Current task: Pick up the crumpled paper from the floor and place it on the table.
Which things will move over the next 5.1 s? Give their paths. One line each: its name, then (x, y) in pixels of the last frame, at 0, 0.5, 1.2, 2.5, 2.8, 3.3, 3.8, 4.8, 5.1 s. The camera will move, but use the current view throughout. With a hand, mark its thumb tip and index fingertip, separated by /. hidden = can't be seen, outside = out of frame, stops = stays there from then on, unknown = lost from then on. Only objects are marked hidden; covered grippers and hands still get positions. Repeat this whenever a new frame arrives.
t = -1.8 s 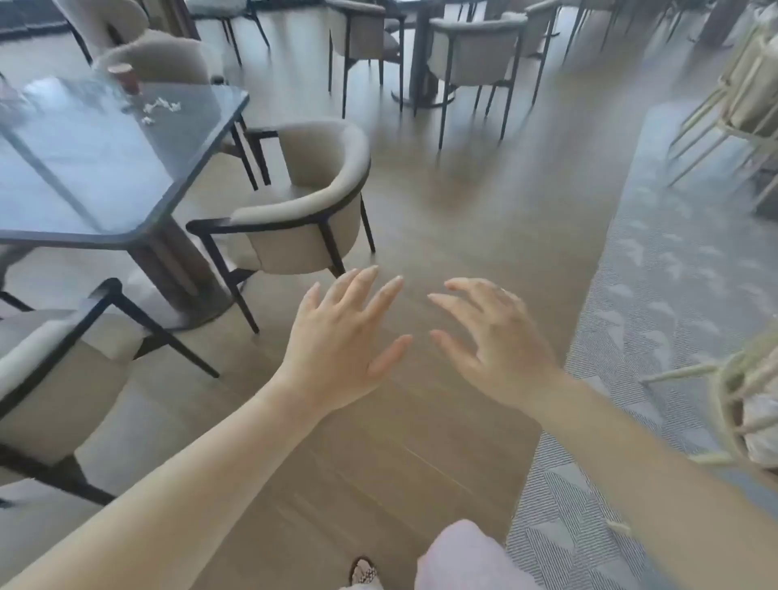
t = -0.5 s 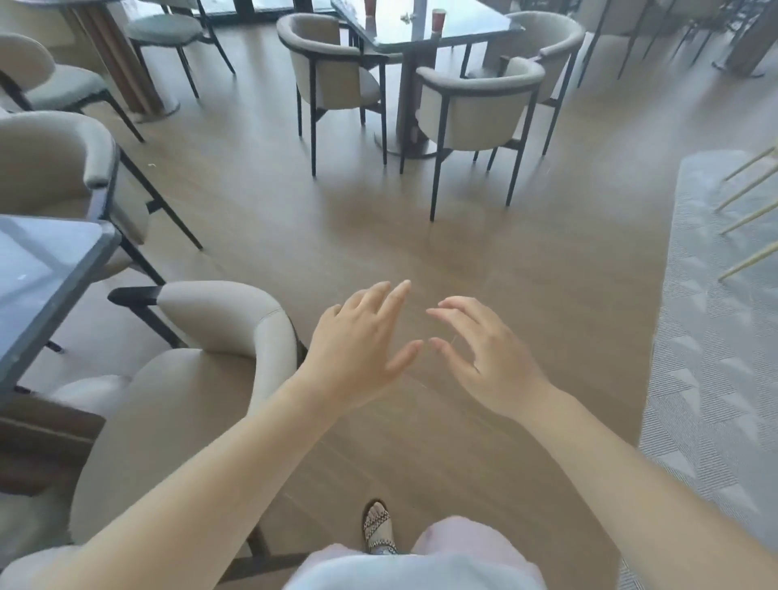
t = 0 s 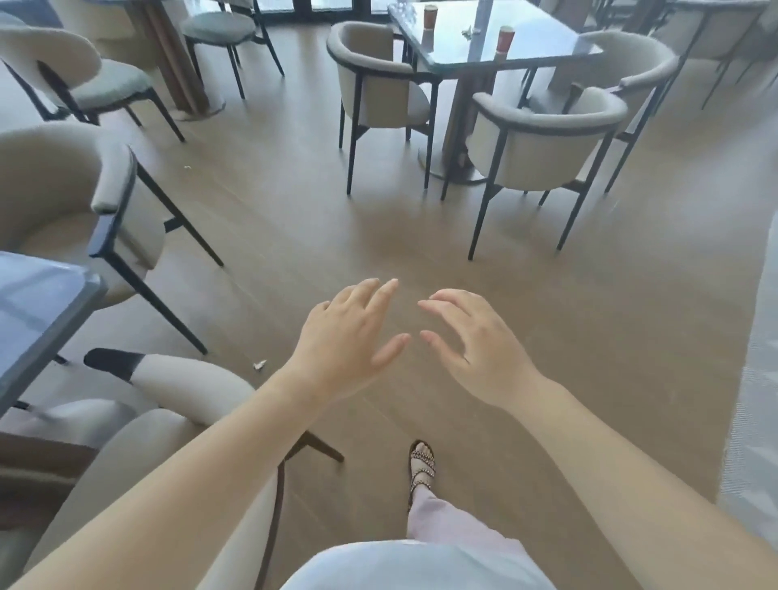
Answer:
crumpled white paper scrap: (259, 365) (259, 365) (259, 365) (259, 365) (259, 365) (259, 365) (262, 362) (250, 345) (231, 323)
left hand: (409, 330)/(395, 272) (378, 181)/(362, 153) (236, 111)/(216, 98) (187, 226)/(173, 230) (218, 288)/(208, 292) (246, 350)/(236, 353) (260, 358)/(252, 358) (249, 344)/(249, 346) (230, 322)/(230, 323)
right hand: (426, 333)/(423, 306) (395, 190)/(388, 179) (257, 114)/(248, 112) (200, 223)/(189, 225) (227, 281)/(219, 283) (252, 329)/(246, 331) (267, 343)/(257, 344) (254, 334)/(248, 335) (238, 319)/(228, 318)

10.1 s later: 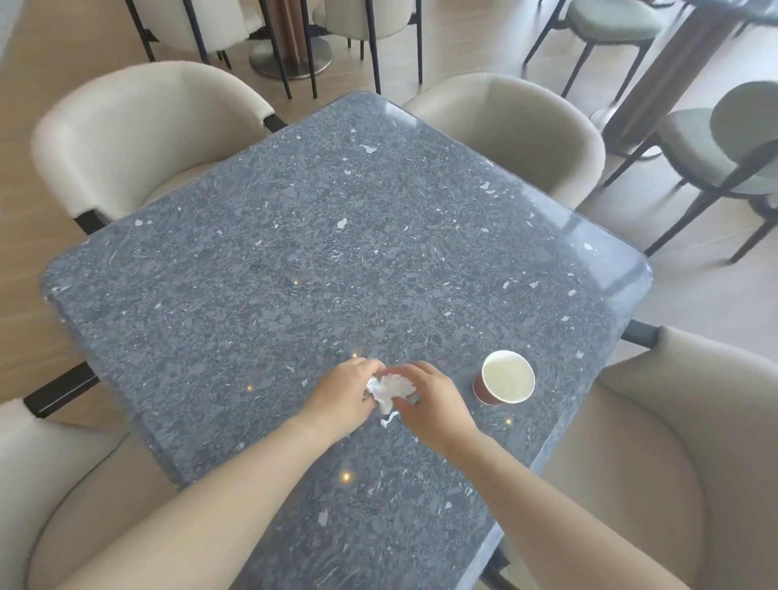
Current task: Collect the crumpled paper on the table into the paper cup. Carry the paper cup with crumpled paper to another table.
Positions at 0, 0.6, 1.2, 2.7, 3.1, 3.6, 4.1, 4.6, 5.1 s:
red paper cup: (504, 378) (504, 378) (504, 378) (514, 383) (574, 445) outside hidden hidden hidden
bunch of crumpled white paper: (390, 389) (499, 378) (500, 379) hidden hidden hidden hidden hidden hidden
left hand: (372, 393)/(386, 374) (480, 375)/(495, 365) (433, 381)/(445, 363) (518, 386)/(519, 382) (577, 466)/(581, 459) outside unknown
right hand: (396, 397)/(385, 372) (526, 383)/(521, 373) (503, 381)/(497, 363) (549, 399)/(541, 390) (631, 503)/(625, 489) outside unknown

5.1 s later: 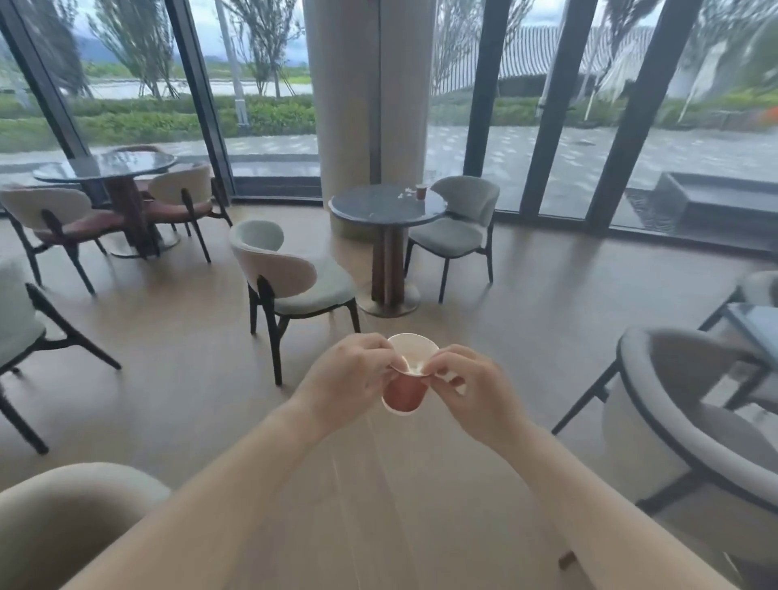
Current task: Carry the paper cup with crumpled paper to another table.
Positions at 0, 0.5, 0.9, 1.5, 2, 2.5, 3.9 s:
red paper cup: (407, 372) (434, 273) (428, 251) (383, 234) (370, 276) (364, 337) (369, 358)
small crumpled white paper scrap: (348, 387) (348, 387) (348, 387) (348, 387) (348, 387) (348, 387) (358, 360)
left hand: (390, 372)/(402, 369) (424, 277)/(426, 276) (420, 252)/(421, 248) (379, 237)/(378, 237) (365, 281)/(365, 279) (359, 343)/(360, 339) (357, 359)/(360, 357)
right hand: (427, 377)/(424, 373) (441, 281)/(438, 278) (436, 256)/(434, 255) (390, 239)/(388, 237) (376, 278)/(374, 277) (369, 340)/(368, 339) (373, 360)/(372, 361)

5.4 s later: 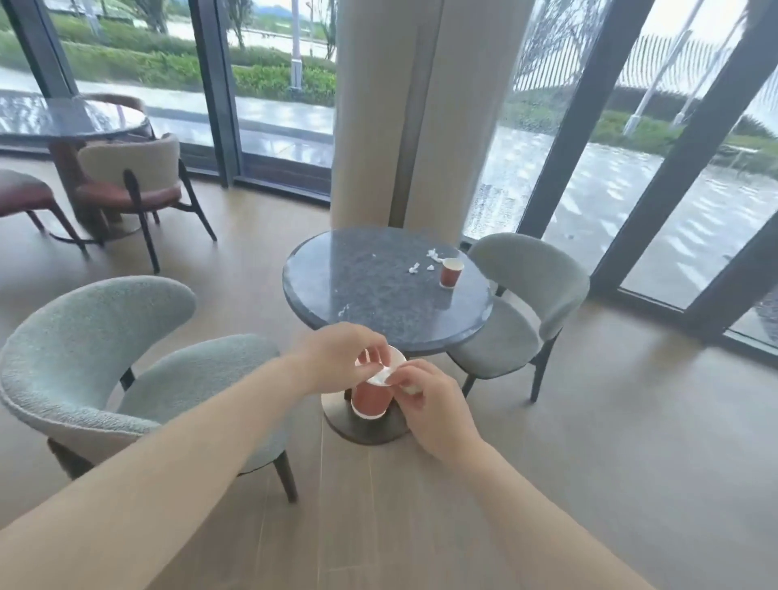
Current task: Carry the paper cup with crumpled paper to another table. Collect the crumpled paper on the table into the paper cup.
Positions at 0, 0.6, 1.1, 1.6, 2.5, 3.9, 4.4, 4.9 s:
red paper cup: (376, 384) (430, 294) (438, 236) (430, 223) (411, 258) (407, 239) (419, 236) (411, 241)
small crumpled white paper scrap: (368, 361) hidden hidden hidden (411, 242) hidden hidden hidden
left hand: (378, 365)/(383, 369) (440, 278)/(446, 282) (437, 228)/(443, 231) (427, 221)/(430, 222) (406, 258)/(410, 260) (408, 246)/(409, 234) (420, 242)/(421, 232) (413, 248)/(411, 236)
right hand: (393, 389)/(386, 386) (446, 297)/(440, 293) (448, 238)/(444, 235) (437, 227)/(435, 225) (418, 266)/(416, 265) (434, 245)/(431, 241) (439, 255)/(434, 251) (434, 258)/(432, 258)

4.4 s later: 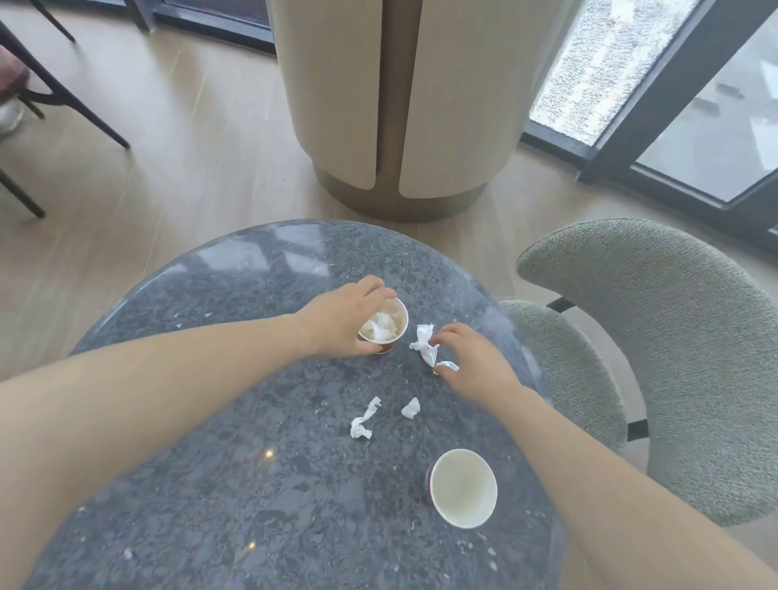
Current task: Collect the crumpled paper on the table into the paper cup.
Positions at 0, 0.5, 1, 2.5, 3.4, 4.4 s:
red paper cup: (382, 322) (354, 351) (327, 386) (318, 442) (479, 496) (464, 446)
large crumpled white paper: (429, 349) (423, 347) (420, 339) (310, 460) hidden hidden
twisted white paper strip: (365, 420) (365, 420) (365, 420) (365, 420) (365, 420) (406, 421)
left hand: (384, 346)/(393, 298) (357, 379)/(361, 323) (318, 426)/(312, 340) (340, 476)/(321, 393) (415, 547)/(441, 468) (407, 424)/(418, 418)
right hand: (437, 366)/(428, 343) (423, 375)/(418, 373) (372, 379)/(360, 360) (361, 470)/(331, 456) (504, 537)/(494, 530) (475, 487)/(469, 478)

